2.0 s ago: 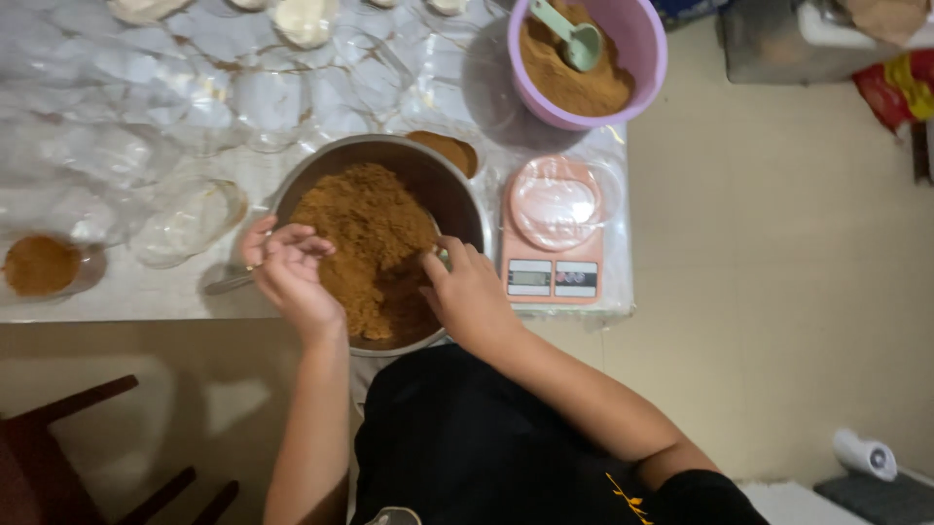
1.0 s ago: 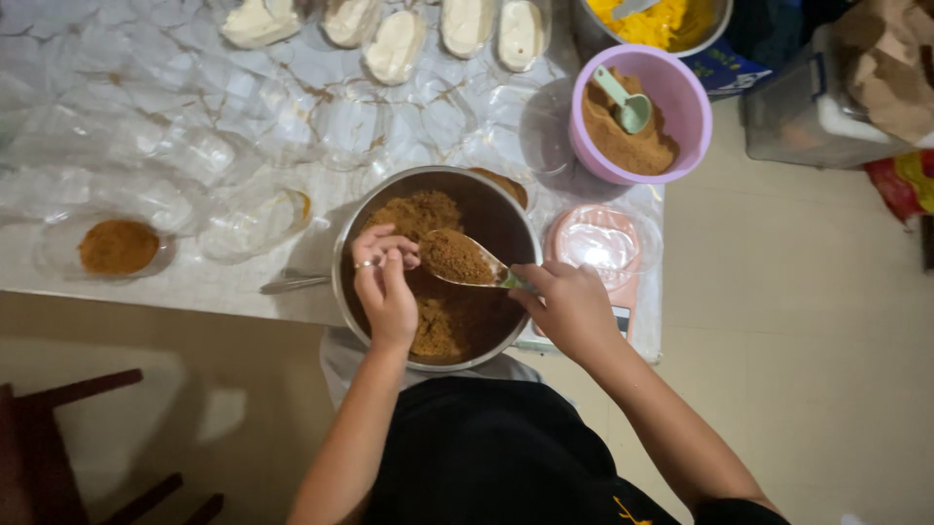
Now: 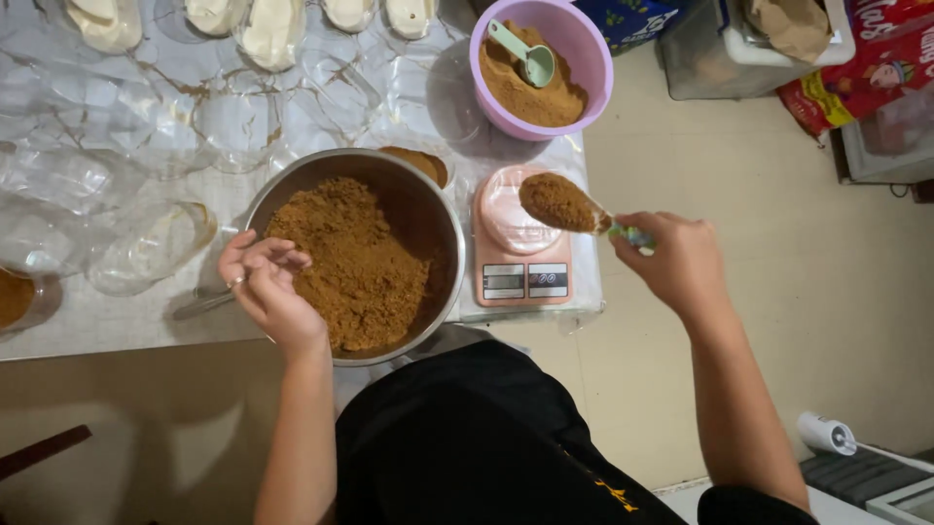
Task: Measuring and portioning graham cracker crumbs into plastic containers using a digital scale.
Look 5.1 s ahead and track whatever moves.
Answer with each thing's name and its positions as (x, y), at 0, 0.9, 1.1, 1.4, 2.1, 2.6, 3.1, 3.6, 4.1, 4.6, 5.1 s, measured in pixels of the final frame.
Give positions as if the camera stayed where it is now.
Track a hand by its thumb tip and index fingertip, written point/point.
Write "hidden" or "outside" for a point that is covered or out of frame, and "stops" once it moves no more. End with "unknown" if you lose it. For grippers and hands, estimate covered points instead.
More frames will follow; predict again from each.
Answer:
white rice paddle with green patterned handle: (590, 217) (594, 206) (600, 206) (598, 207) (593, 202) stops
left hand: (254, 258)/(250, 236) (292, 260)/(289, 248) (489, 248)/(511, 215) (550, 230)/(579, 200) (549, 219)/(566, 205) (529, 210)/(553, 199) (543, 218)/(557, 208) (525, 220)/(539, 213) (537, 210)/(563, 197) (537, 210)/(561, 204) (539, 217)/(560, 205)
right hand: (616, 239)/(621, 219) (623, 220)/(624, 204) (626, 221)/(627, 203) (623, 220)/(624, 204) (619, 214)/(617, 200) (623, 210)/(619, 196) (621, 211)/(619, 196) (624, 212)/(622, 197) stops

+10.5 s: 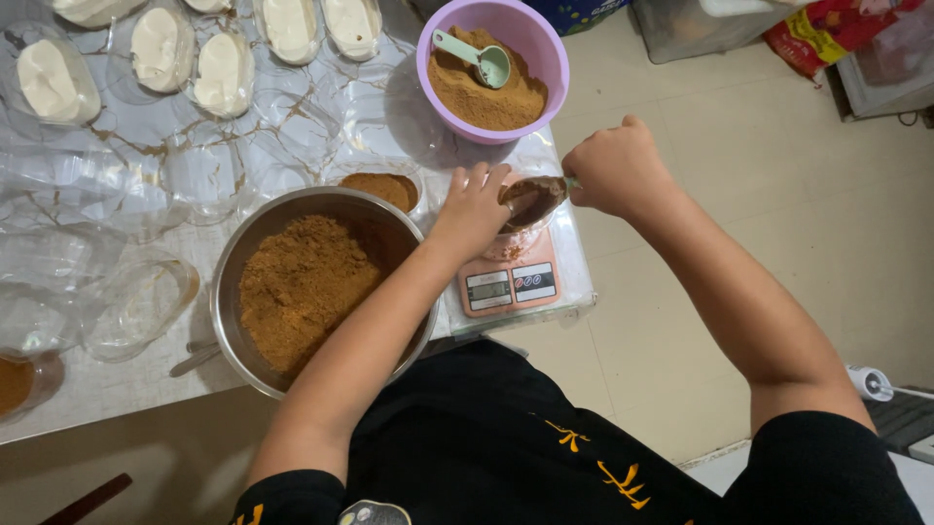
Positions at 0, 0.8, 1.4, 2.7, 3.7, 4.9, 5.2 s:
white rice paddle with green patterned handle: (553, 190) (552, 185) (554, 186) (556, 186) (555, 185) (541, 191) (528, 198)
left hand: (499, 219)/(505, 212) (503, 218)/(505, 210) (496, 216)/(515, 200) (499, 226)/(507, 210) (489, 229)/(506, 202) (423, 217)/(446, 155) (320, 257)/(316, 193)
right hand: (584, 195)/(581, 185) (581, 192)/(579, 179) (581, 191)/(580, 178) (582, 194)/(582, 181) (586, 192)/(583, 177) (583, 188)/(572, 192) (559, 205)/(565, 210)

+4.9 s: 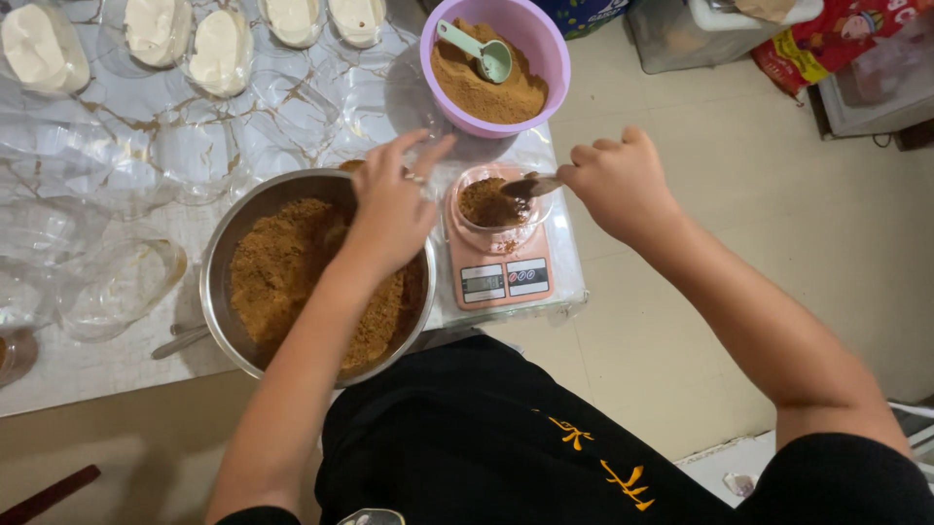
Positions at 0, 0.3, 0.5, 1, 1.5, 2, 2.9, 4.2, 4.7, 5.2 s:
white rice paddle with green patterned handle: (543, 184) (530, 190) (529, 189) (549, 185) (417, 267) (352, 293) (375, 289) stops
left hand: (428, 202)/(454, 140) (323, 236)/(323, 169) (289, 255)/(275, 191) (274, 279)/(266, 224) (236, 308)/(223, 272) (259, 324)/(222, 289) (258, 320)/(220, 294) (259, 319)/(227, 296) stops
right hand: (588, 180)/(577, 184) (564, 196)/(570, 201) (559, 196)/(570, 202) (585, 197)/(584, 193) (455, 281)/(453, 261) (381, 316)/(369, 304) (463, 302)/(472, 256) (463, 285)/(486, 236) (524, 266)/(561, 236) (454, 298)/(463, 254)

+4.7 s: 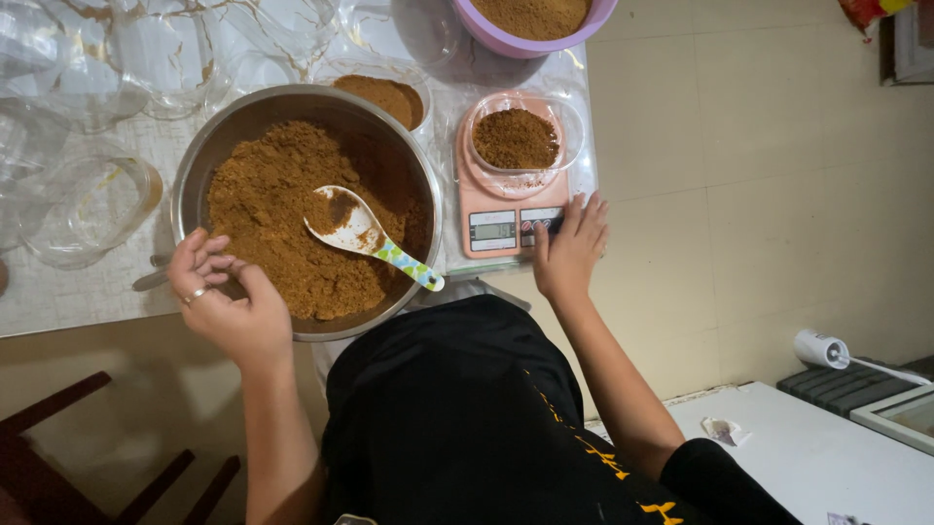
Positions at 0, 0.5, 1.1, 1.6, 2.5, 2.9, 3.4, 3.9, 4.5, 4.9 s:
right hand: (537, 226)/(583, 197) (457, 255)/(471, 207) (528, 226)/(561, 189) (465, 265)/(470, 214) (590, 237)/(626, 225) (616, 225)/(627, 217) (476, 290)/(478, 241) (603, 267)/(630, 251) (616, 253)/(645, 236) (620, 255)/(648, 236)

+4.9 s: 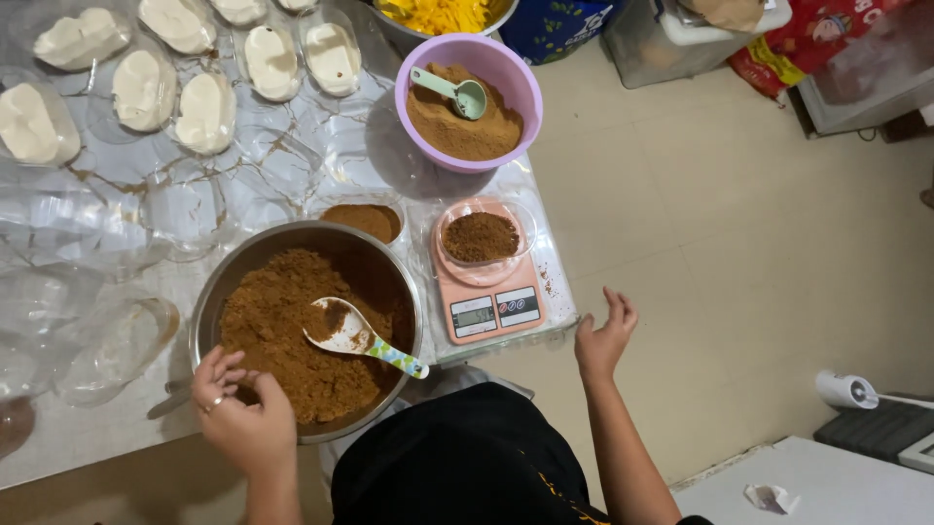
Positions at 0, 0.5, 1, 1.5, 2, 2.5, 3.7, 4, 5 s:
white rice paddle with green patterned handle: (365, 338) (365, 338) (368, 337) (349, 303) (361, 303) (384, 292) (579, 241) (570, 232) (560, 231)
right hand: (593, 312)/(611, 291) (577, 288)/(574, 289) (387, 417)/(378, 366) (345, 334)/(346, 323) (352, 314)/(345, 308) (401, 282)/(383, 283) (628, 258)/(607, 247) (603, 250)/(592, 238) (583, 250)/(575, 236)

